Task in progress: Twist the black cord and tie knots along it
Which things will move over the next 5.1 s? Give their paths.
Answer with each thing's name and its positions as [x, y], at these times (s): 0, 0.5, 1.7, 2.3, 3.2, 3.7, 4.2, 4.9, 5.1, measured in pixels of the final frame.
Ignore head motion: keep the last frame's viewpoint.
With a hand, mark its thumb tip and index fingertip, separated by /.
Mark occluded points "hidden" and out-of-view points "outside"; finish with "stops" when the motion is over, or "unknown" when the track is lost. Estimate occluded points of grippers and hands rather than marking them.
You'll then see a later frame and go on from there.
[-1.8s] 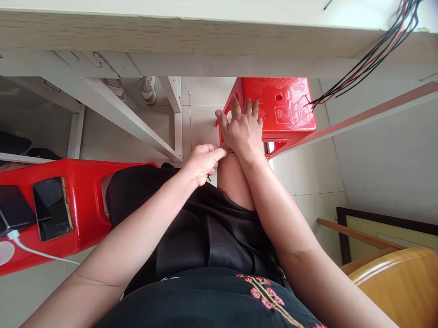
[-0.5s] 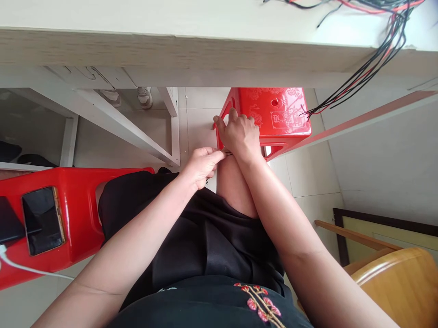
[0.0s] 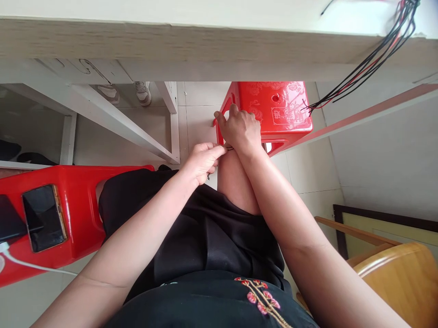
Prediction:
black cord: [228, 149] [229, 149] [220, 155] [219, 156] [215, 159] [208, 164] [205, 164] [200, 163] [200, 161]
left hand: [229, 152]/[220, 153] [229, 152]/[218, 153] [211, 166]/[218, 155] [209, 164]/[203, 158] [199, 169]/[195, 163] [190, 167]/[192, 167] [178, 182]/[175, 175] [164, 173]/[164, 168] [164, 170]/[164, 166]

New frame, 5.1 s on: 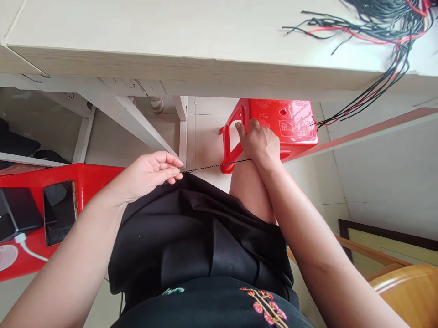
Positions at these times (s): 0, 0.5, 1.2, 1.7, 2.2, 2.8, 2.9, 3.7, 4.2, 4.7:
black cord: [214, 166] [213, 162] [212, 162] [215, 162] [220, 166] [241, 174] [241, 174] [241, 173] [253, 158] [256, 164]
left hand: [181, 172]/[182, 168] [180, 167]/[180, 161] [180, 162]/[182, 156] [188, 163]/[185, 159] [196, 167]/[196, 162] [253, 157]/[249, 156] [256, 159]/[252, 158] [248, 165]/[251, 168] [257, 156]/[254, 157] [252, 177]/[247, 176]
right hand: [238, 123]/[249, 131] [239, 123]/[249, 131] [239, 123]/[249, 132] [239, 122]/[249, 130] [240, 119]/[254, 114] [258, 112]/[261, 100] [263, 111]/[262, 98] [262, 111]/[260, 92] [304, 110]/[281, 103] [253, 168]/[250, 178]

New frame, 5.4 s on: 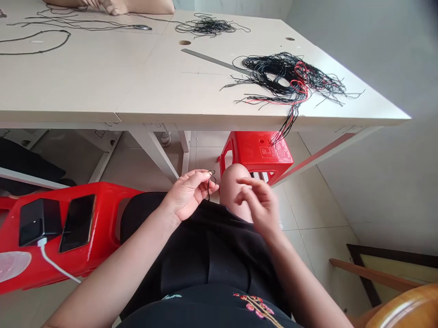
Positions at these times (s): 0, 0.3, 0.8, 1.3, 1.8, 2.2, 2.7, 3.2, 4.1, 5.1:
black cord: [209, 184] [214, 179] [215, 176] [210, 172] [209, 172] [209, 173] [212, 176] [216, 168] [214, 166] [224, 169]
left hand: [212, 176]/[209, 176] [219, 176]/[214, 177] [213, 176]/[209, 178] [212, 172]/[208, 174] [209, 170]/[206, 175] [206, 170]/[206, 173] [212, 168]/[210, 176] [225, 173]/[225, 176] [220, 168]/[215, 172] [201, 175]/[206, 170]
right hand: [250, 185]/[249, 180] [213, 184]/[214, 180] [217, 176]/[220, 179] [210, 180]/[212, 174] [212, 175]/[212, 178] [211, 176]/[210, 179] [212, 179]/[214, 180] [216, 170]/[214, 170] [216, 174]/[214, 172] [250, 156]/[249, 159]

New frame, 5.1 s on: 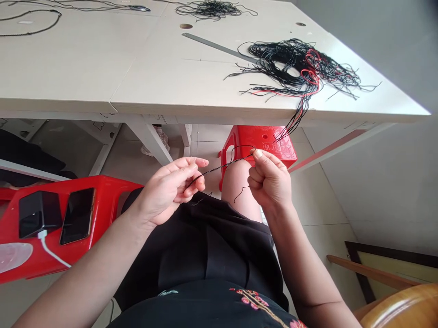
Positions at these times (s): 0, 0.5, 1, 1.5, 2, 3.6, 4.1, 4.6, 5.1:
black cord: [226, 165] [230, 170] [226, 161] [219, 159] [222, 161] [188, 60] [189, 62] [188, 62] [175, 91]
left hand: [200, 171]/[206, 166] [194, 189]/[200, 186] [231, 153]/[233, 159] [218, 145]/[219, 151] [228, 144]/[225, 151] [172, 64]/[168, 49] [172, 68]/[168, 51] [174, 66]/[168, 50] [162, 89]/[179, 86]
right hand: [254, 152]/[252, 155] [271, 147]/[272, 151] [226, 162]/[223, 169] [222, 165]/[213, 168] [222, 169]/[217, 171] [236, 56]/[240, 64] [241, 66]/[240, 65] [238, 68]/[239, 64] [171, 84]/[181, 100]

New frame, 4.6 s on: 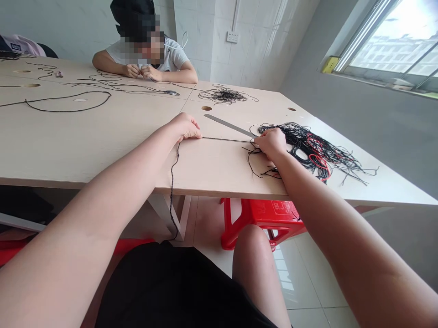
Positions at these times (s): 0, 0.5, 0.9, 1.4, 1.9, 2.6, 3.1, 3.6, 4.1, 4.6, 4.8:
black cord: [216, 138] [230, 209] [243, 298] [248, 300] [243, 300] [251, 316] [262, 305] [257, 293] [237, 284] [259, 277] [245, 271]
left hand: [204, 142]/[201, 132] [217, 207]/[228, 196] [215, 295]/[224, 280] [253, 296]/[254, 292] [244, 291]/[238, 296] outside/[247, 303] outside/[270, 303] [274, 309]/[250, 288] [247, 272]/[238, 270] [267, 282]/[261, 280] [256, 273]/[245, 265]
right hand: [257, 143]/[259, 142] [232, 212]/[235, 219] [258, 282]/[260, 278] [244, 321]/[247, 320] [245, 310]/[238, 319] [245, 317]/[237, 307] [260, 302]/[249, 311] [252, 303]/[255, 318] [252, 290]/[240, 255] [258, 276]/[257, 274] [250, 306]/[241, 257]

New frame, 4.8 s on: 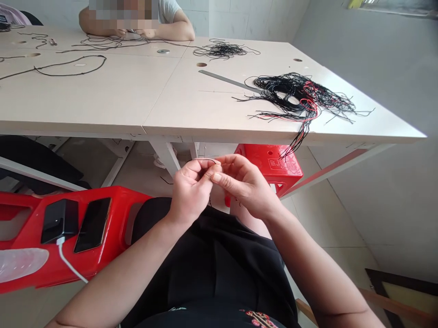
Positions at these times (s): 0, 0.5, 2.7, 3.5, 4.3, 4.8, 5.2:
black cord: [216, 166] [217, 170] [205, 89] [203, 91] [210, 176] [216, 182] [215, 179]
left hand: [224, 167]/[219, 167] [221, 166]/[213, 167] [196, 82]/[192, 84] [193, 91]/[192, 90] [209, 180]/[215, 176] [219, 184]/[220, 185] [211, 175]/[209, 181]
right hand: [212, 171]/[216, 162] [216, 171]/[217, 175] [245, 88]/[248, 90] [244, 90]/[252, 80] [209, 176]/[213, 183] [218, 181]/[218, 192] [229, 185]/[225, 189]

